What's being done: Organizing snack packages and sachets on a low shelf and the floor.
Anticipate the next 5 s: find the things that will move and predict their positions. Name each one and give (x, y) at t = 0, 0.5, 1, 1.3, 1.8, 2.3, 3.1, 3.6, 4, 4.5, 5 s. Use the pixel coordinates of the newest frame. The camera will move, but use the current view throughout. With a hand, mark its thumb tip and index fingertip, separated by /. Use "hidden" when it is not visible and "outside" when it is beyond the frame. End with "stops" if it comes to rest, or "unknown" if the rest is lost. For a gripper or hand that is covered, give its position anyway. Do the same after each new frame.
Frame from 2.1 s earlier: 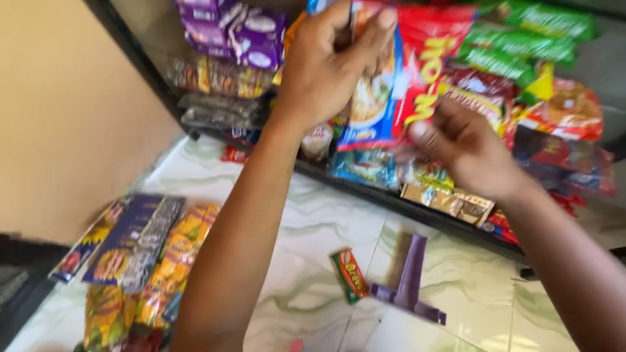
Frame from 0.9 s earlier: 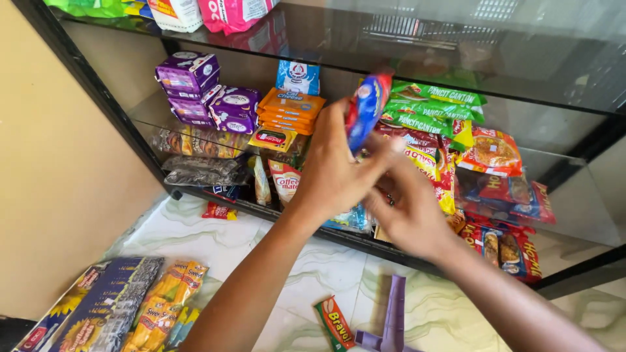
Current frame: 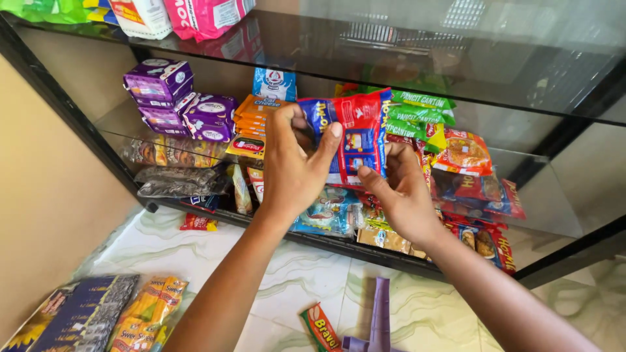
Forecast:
red and blue Ho-Mi noodle packet: (348, 139) (334, 146) (364, 123) (338, 104) (330, 156) (316, 152) (333, 154) (350, 160) (327, 162) (380, 235) (454, 280)
left hand: (339, 126)/(306, 110) (300, 110)/(293, 116) (365, 151)/(341, 116) (332, 128)/(321, 104) (322, 119)/(314, 129) (298, 112)/(293, 125) (313, 124)/(307, 117) (324, 134)/(321, 134) (299, 151)/(299, 138) (349, 225)/(356, 225) (453, 246)/(445, 244)
right hand: (364, 169)/(374, 156) (359, 177)/(359, 155) (364, 176)/(375, 134) (363, 193)/(366, 149) (353, 197)/(350, 165) (346, 209)/(343, 173) (350, 197)/(352, 167) (389, 157)/(381, 149) (374, 140)/(361, 154) (414, 209)/(401, 195) (466, 292)/(452, 289)

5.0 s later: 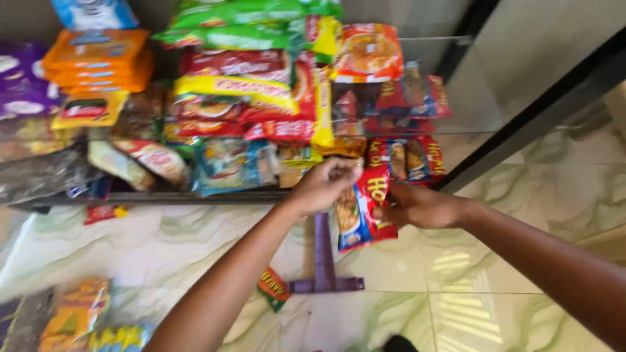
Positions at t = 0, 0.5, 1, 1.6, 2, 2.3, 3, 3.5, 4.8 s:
red and blue Ho-Mi noodle packet: (365, 207) (394, 150) (402, 133) (402, 135) (398, 136) (399, 135) hidden hidden hidden
Coffee mate creamer pouch: hidden hidden hidden hidden hidden hidden outside outside (168, 256)
left hand: (358, 172)/(355, 170) (389, 155)/(368, 140) (384, 151)/(387, 123) (396, 149)/(392, 116) (382, 157)/(384, 124) (388, 154)/(385, 123) (204, 252)/(205, 241) outside (126, 262)/(138, 252)
right hand: (373, 220)/(365, 217) (402, 157)/(411, 137) (404, 152)/(405, 128) (407, 162)/(407, 129) (397, 158)/(405, 125) (396, 156)/(404, 124) (307, 242)/(302, 217) (154, 330)/(153, 318) (162, 286)/(156, 267)

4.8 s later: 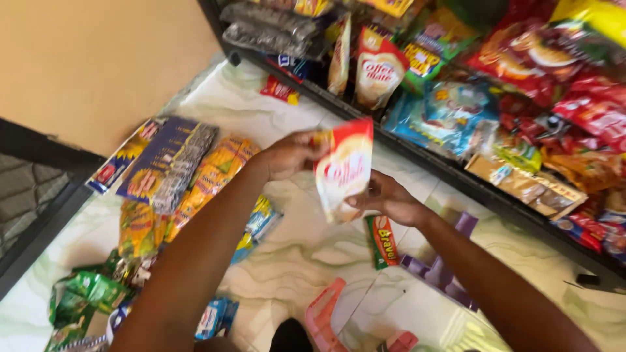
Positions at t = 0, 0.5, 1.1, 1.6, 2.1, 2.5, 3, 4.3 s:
Coffee mate creamer pouch: (344, 170) (393, 99) outside outside outside outside outside outside
left hand: (329, 156)/(335, 153) (398, 91)/(396, 99) (448, 1)/outside outside outside outside outside outside
right hand: (353, 196)/(346, 175) (407, 139)/(397, 133) (473, 32)/(448, 5) outside outside (454, 1)/outside (458, 12)/outside outside

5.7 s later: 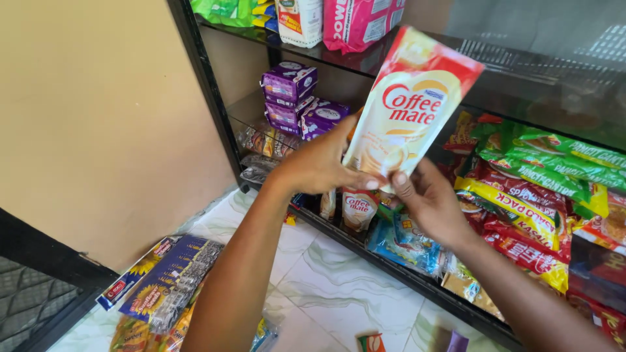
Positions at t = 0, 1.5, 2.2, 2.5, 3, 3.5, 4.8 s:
Coffee mate creamer pouch: (411, 110) (335, 206) (350, 198) (345, 197) (337, 194) (339, 188) (334, 171)
left hand: (381, 189)/(378, 111) (315, 226)/(322, 207) (337, 210)/(324, 196) (338, 215)/(321, 187) (328, 212)/(310, 185) (328, 207)/(312, 186) (334, 199)/(318, 186)
right hand: (397, 175)/(388, 172) (342, 231)/(358, 223) (352, 223)/(365, 222) (349, 220)/(357, 215) (343, 219)/(348, 214) (339, 213)/(350, 208) (337, 198)/(353, 195)

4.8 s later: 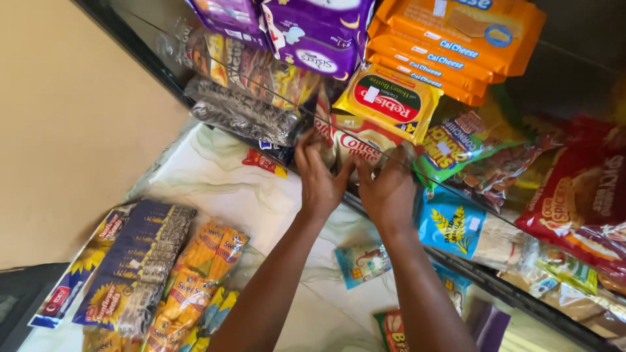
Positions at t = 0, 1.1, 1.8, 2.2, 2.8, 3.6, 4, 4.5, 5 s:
Coffee mate creamer pouch: (360, 147) (370, 168) (375, 188) stops
blue seahorse noodle packet: (365, 262) (365, 262) (379, 270) (358, 299) outside hidden hidden hidden hidden
left hand: (354, 160)/(324, 142) (359, 167)/(341, 181) (358, 266)/(366, 249) (349, 278)/(361, 262) unknown
right hand: (359, 161)/(388, 153) (394, 195)/(410, 167) (394, 278)/(413, 252) (385, 332)/(400, 314) outside unknown

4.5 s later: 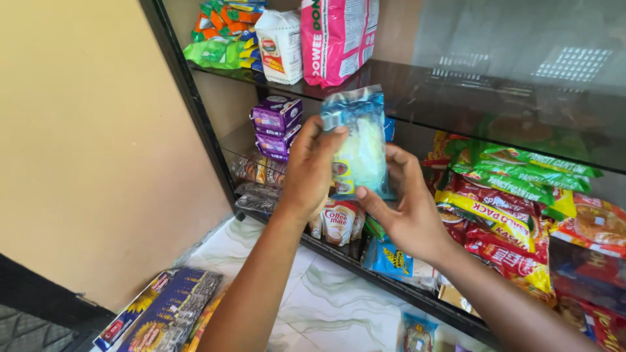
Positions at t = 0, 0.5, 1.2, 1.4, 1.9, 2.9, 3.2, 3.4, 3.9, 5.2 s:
blue seahorse noodle packet: (357, 145) (354, 151) (361, 149) (379, 141) (384, 162) (379, 162) (375, 169) (377, 174) (368, 265) (400, 249)
left hand: (337, 129)/(340, 125) (331, 126)/(340, 121) (357, 157)/(359, 130) (342, 142)/(337, 119) (353, 154)/(348, 140) (329, 135)/(334, 145) (320, 141)/(320, 159) (348, 175)/(339, 143) (348, 266)/(345, 249) (382, 260)/(395, 237)
right hand: (355, 193)/(379, 150) (366, 198)/(365, 184) (364, 200)/(399, 178) (382, 177)/(415, 144) (417, 158)/(424, 135) (420, 154)/(406, 144) (417, 163)/(403, 153) (422, 166)/(417, 149) (388, 276)/(390, 252) (408, 273)/(409, 239)

